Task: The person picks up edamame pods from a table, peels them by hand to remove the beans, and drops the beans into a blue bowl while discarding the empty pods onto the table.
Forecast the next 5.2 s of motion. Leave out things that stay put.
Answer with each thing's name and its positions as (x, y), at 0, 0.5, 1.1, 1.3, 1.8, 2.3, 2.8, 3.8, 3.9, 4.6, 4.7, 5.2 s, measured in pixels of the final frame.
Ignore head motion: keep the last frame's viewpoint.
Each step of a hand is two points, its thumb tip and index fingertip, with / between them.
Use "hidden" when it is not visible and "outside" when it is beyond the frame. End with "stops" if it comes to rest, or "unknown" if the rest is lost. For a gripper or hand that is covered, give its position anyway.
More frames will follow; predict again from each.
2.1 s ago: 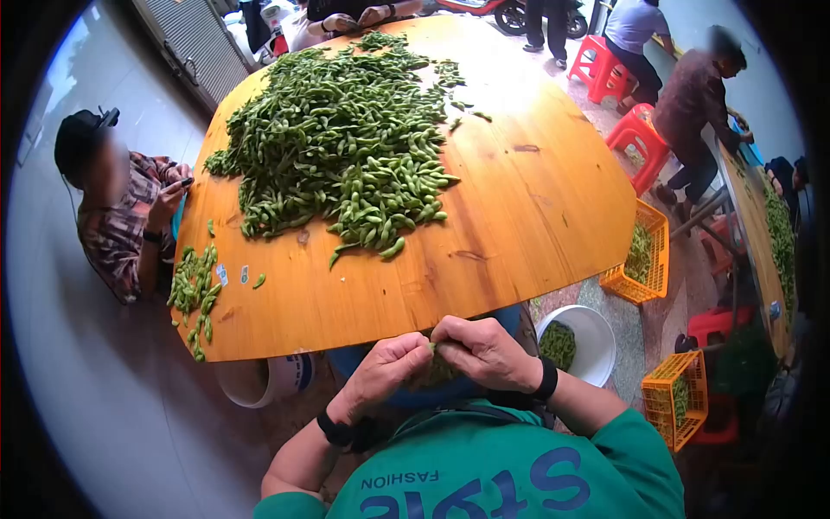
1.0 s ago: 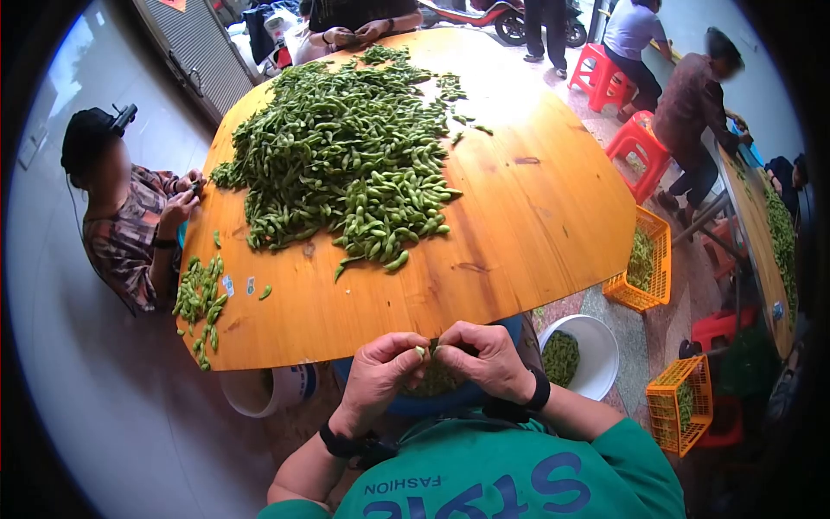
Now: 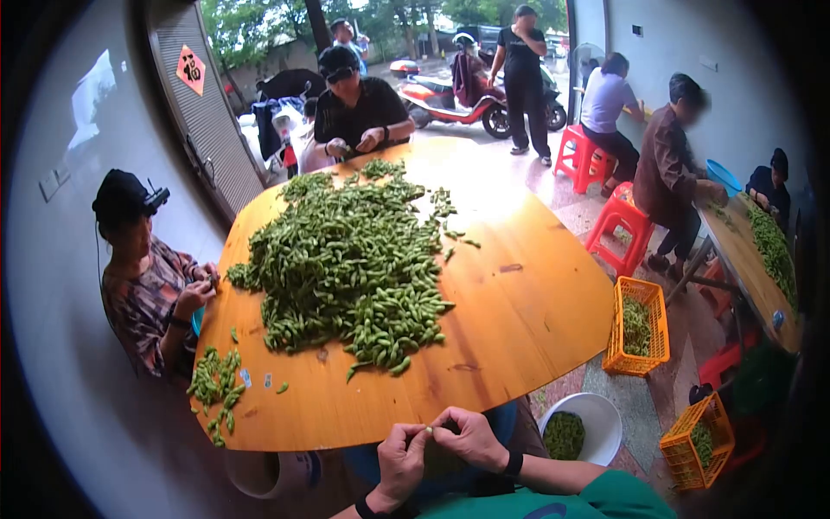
green edamame pod: (429, 429) (437, 433) (460, 455) (487, 451) hidden hidden hidden hidden hidden hidden hidden hidden
plump green edamame pod: (401, 366) (401, 366) (401, 366) (401, 366) (401, 366) (401, 366) (401, 366) (401, 366) (401, 366) (407, 380) (407, 391) (436, 435)
left hand: (426, 432)/(420, 430) (433, 437)/(434, 436) (451, 453)/(459, 457) (457, 468)/(459, 472) (445, 452)/(450, 454) (450, 447)/(451, 451) (447, 455)/(449, 455) (437, 453)/(446, 448) (433, 458)/(437, 453) (401, 387)/(399, 381) (401, 395)/(400, 396) (436, 439)/(443, 430)
right hand: (434, 431)/(434, 429) (440, 439)/(444, 433) (469, 454)/(470, 450) (494, 449)/(496, 446) (580, 422)/(578, 418) (455, 463)/(469, 454) (454, 460)/(461, 455) (528, 433)/(531, 425) (505, 435)/(507, 429) (456, 452)/(451, 444) (455, 439)/(452, 426) (446, 435)/(440, 434)

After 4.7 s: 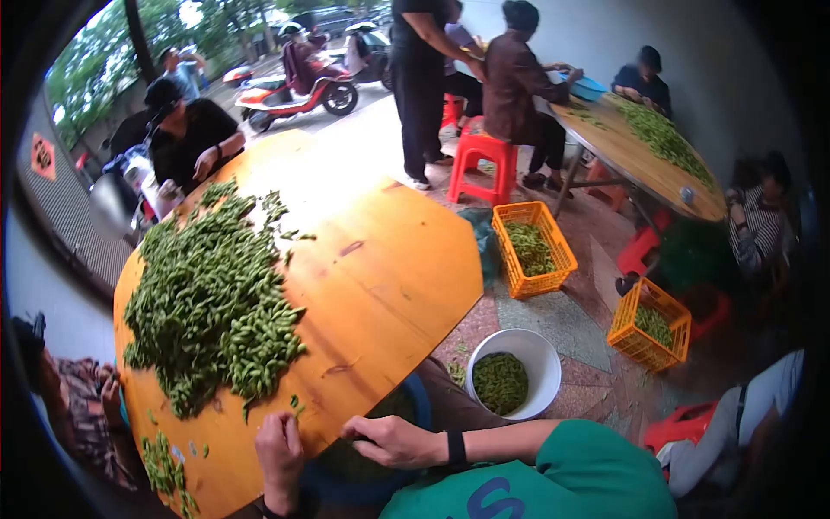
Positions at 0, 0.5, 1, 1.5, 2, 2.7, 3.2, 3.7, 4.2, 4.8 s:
plump green edamame pod: (297, 413) (338, 447) (337, 451) (342, 447) (342, 444) (343, 449) (346, 453) (345, 448) (342, 452) (354, 461)
left hand: (291, 420)/(291, 421) (334, 454)/(337, 443) (336, 455)/(334, 451) (341, 456)/(338, 450) (336, 451)/(338, 449) (339, 454)/(336, 451) (346, 458)/(344, 457) (341, 453)/(349, 450) (326, 451)/(345, 452) (341, 459)/(352, 459)
right hand: (356, 446)/(348, 434) (344, 446)/(342, 445) (346, 452)/(338, 442) (349, 449)/(343, 438) (348, 443)/(341, 437) (345, 444)/(342, 441) (346, 448)/(345, 446) (347, 443)/(349, 443) (341, 439)/(344, 446) (343, 459)/(347, 457)

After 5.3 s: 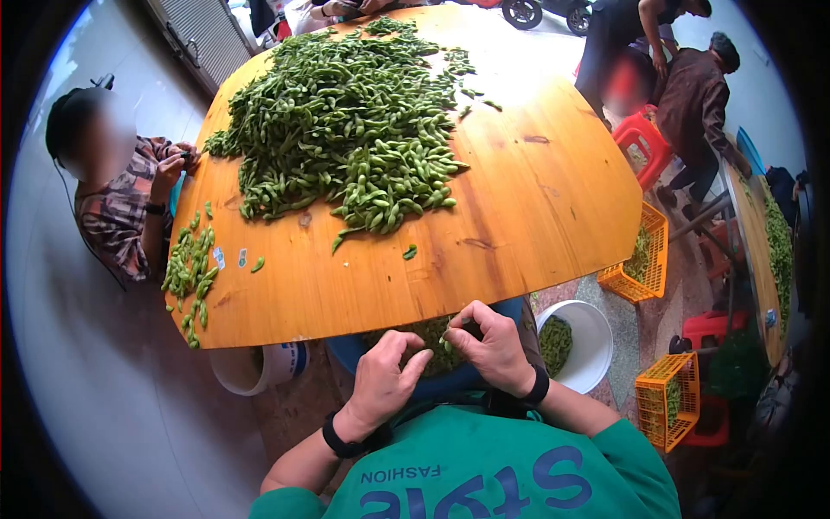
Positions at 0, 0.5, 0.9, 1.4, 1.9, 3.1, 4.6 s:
green edamame pod: hidden hidden hidden (388, 216) (389, 237) (439, 325) (427, 355)
left hand: (423, 350)/(413, 336) (445, 352)/(439, 348) (419, 323)/(412, 315) (397, 225)/(388, 213) (391, 244)/(385, 245) (434, 334)/(425, 328) (417, 341)/(427, 353)
right hand: (448, 333)/(457, 329) (450, 335)/(457, 337) (554, 330)/(561, 320) (421, 265)/(423, 252) (535, 311)/(545, 308) (453, 325)/(446, 314) (442, 357)/(438, 354)

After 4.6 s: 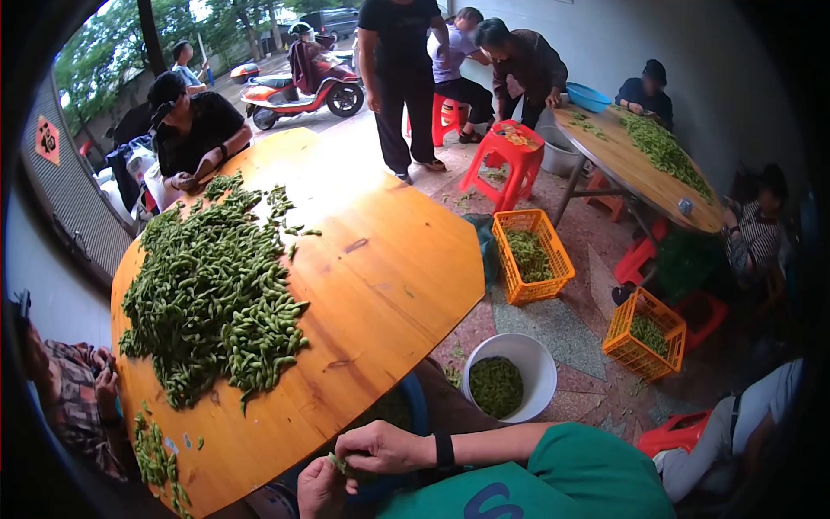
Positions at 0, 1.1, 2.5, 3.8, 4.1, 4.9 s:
green edamame pod: (340, 463) (344, 457) (360, 459) hidden hidden hidden
green edamame pod: hidden hidden hidden (274, 417) (324, 437) (342, 455)
left hand: (329, 456)/(342, 461) (342, 462)/(342, 450) (328, 457)/(343, 460) (271, 426)/(273, 424) (318, 446)/(321, 439) (336, 459)/(337, 457)
right hand: (349, 460)/(345, 460) (347, 458)/(353, 455) (365, 452)/(361, 445) (347, 443)/(339, 440) (333, 435)/(327, 433) (351, 452)/(344, 452)

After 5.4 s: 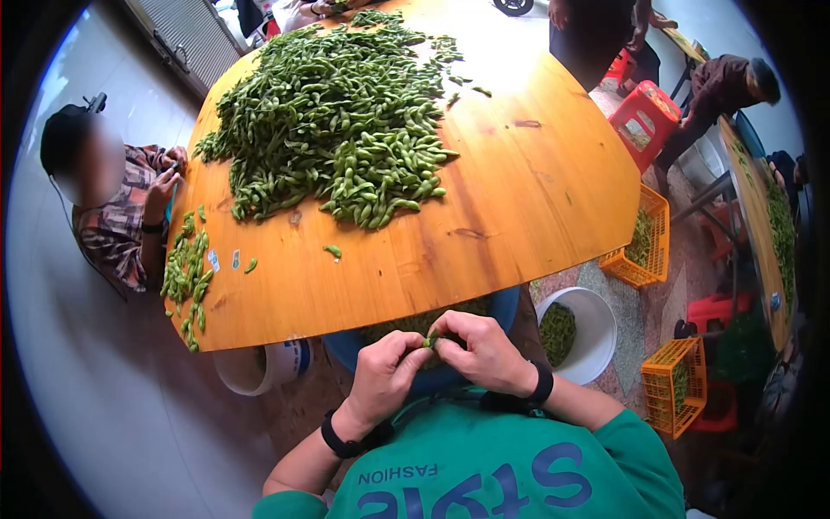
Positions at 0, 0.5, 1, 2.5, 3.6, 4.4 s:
green edamame pod: (428, 343) (432, 348) (429, 347) (544, 321) hidden hidden
short green edamame pod: (333, 250) (333, 250) (333, 250) (333, 250) (436, 344) (434, 341)
left hand: (426, 352)/(421, 344) (420, 346)/(429, 352) (421, 343)/(427, 346) (357, 299)/(357, 288) (431, 343)/(425, 340) (425, 341)/(422, 339)
right hand: (441, 338)/(438, 336) (433, 346)/(430, 342) (436, 345)/(437, 340) (552, 327)/(549, 315) (446, 337)/(442, 330) (444, 342)/(437, 341)

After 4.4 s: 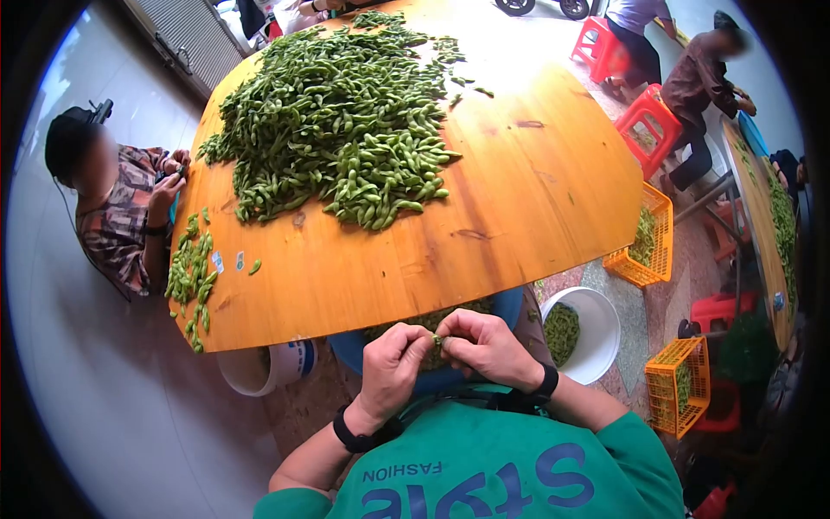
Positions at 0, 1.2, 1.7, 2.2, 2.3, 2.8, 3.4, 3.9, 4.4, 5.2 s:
short green edamame pod: (437, 341) (483, 324) hidden hidden hidden hidden hidden hidden hidden hidden
green edamame pod: hidden hidden (376, 229) (399, 289) (421, 304) (436, 322) (438, 328) (442, 331) (441, 332) hidden
left hand: (428, 341)/(425, 340) (430, 350)/(427, 330) (375, 238)/(372, 235) (390, 287)/(396, 285) (411, 305)/(415, 304) (435, 331)/(433, 327) (436, 334)/(428, 326) (435, 329)/(437, 332) (435, 329)/(445, 340) (404, 291)/(397, 280)
right hand: (447, 342)/(440, 342) (489, 327)/(488, 322) (536, 334)/(533, 323) (460, 323)/(450, 313) (449, 313)/(442, 300) (448, 327)/(444, 319) (449, 331)/(443, 330) (445, 335)/(451, 334) (444, 339)/(444, 330) (545, 319)/(548, 314)

